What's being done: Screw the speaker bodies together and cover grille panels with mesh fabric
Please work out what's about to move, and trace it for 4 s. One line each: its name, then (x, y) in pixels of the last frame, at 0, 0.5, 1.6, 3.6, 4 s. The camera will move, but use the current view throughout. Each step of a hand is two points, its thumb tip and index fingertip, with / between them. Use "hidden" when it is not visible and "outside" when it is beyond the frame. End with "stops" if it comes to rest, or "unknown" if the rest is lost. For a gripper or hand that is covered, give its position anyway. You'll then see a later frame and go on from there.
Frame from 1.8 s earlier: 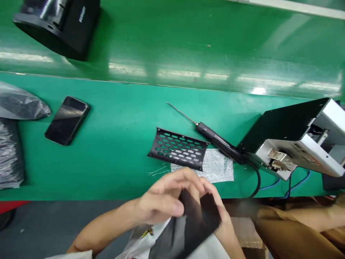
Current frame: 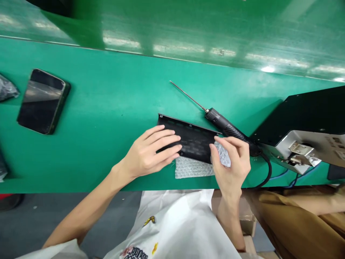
black mesh fabric piece: (188, 141) (187, 140) (186, 143) outside outside
left hand: (175, 151)/(180, 147) (173, 154)/(178, 150) (162, 129)/(162, 120) outside outside
right hand: (213, 146)/(215, 139) (197, 159)/(196, 153) (214, 145)/(222, 135) (282, 173)/(285, 167) (276, 168)/(265, 158)

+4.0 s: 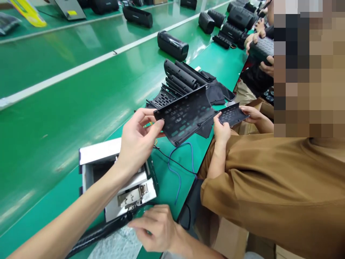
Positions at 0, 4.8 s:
left hand: (169, 120)/(160, 118) outside/(221, 253)
right hand: (141, 223)/(129, 226) outside

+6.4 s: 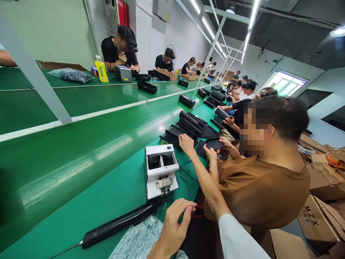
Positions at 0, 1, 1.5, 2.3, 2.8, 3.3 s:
black slotted grille panel: (176, 135) (178, 138) (129, 187) (120, 189) (124, 187) (127, 185)
black mesh fabric piece: hidden (202, 149) (202, 149) (202, 149) (199, 149) (192, 153)
left hand: (190, 206)/(197, 208) (186, 203)/(193, 205) (153, 186)/(147, 178) (152, 185)/(152, 177) (153, 184)/(155, 177) (154, 184)/(155, 177)
right hand: (176, 140)/(179, 137) (185, 136)/(187, 134) (180, 162)/(174, 163) (198, 152)/(200, 153) (198, 150)/(200, 151) (193, 149)/(197, 146)

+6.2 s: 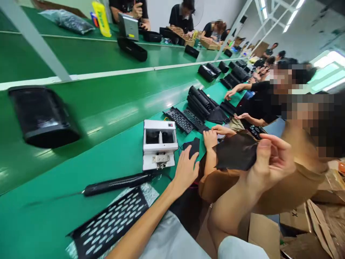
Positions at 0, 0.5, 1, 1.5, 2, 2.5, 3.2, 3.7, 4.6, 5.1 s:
black slotted grille panel: (111, 224) (111, 224) (111, 224) (111, 224) (111, 224) (106, 227) (103, 227) (86, 233) (106, 224) (99, 228)
black mesh fabric piece: (236, 152) (96, 238) outside (95, 240) (110, 229) (108, 228) (110, 226) (115, 227) (109, 228) (119, 242)
black mesh fabric piece: (191, 147) (188, 154) stops
left hand: (194, 164)/(196, 156) (84, 242)/(120, 214) (79, 258)/(107, 239) outside/(83, 246) (91, 241)/(78, 229) (90, 241)/(80, 228) (88, 239)/(79, 221) outside/(115, 211) (85, 244)/(88, 237) outside
right hand: (263, 140)/(260, 139) outside (134, 232)/(128, 230) (119, 215)/(123, 209) (133, 204)/(130, 190) (135, 202)/(130, 192) (136, 201)/(132, 188) outside/(105, 249) (132, 211)/(135, 203) (134, 217)/(128, 204)

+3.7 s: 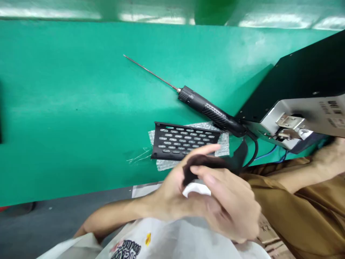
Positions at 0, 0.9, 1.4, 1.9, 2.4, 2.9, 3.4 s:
black mesh fabric piece: (213, 163) (186, 145) (203, 175) (204, 217) (185, 144) stops
left hand: (223, 215)/(222, 147) (167, 141)/(171, 139) (187, 185)/(192, 199) unknown
right hand: (199, 190)/(198, 177) (203, 145)/(209, 140) (207, 154)/(212, 140) (212, 197)/(202, 178) (208, 146)/(211, 143) (211, 146)/(216, 139) (210, 145)/(217, 137)

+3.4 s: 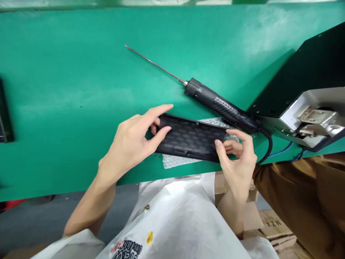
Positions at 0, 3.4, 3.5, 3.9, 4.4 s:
black slotted grille panel: (192, 139) (207, 149) (207, 149) (208, 149) (210, 148)
black mesh fabric piece: (192, 140) (245, 241) (255, 253) (203, 151) (205, 149)
right hand: (217, 142)/(226, 133) (249, 190)/(235, 156) unknown

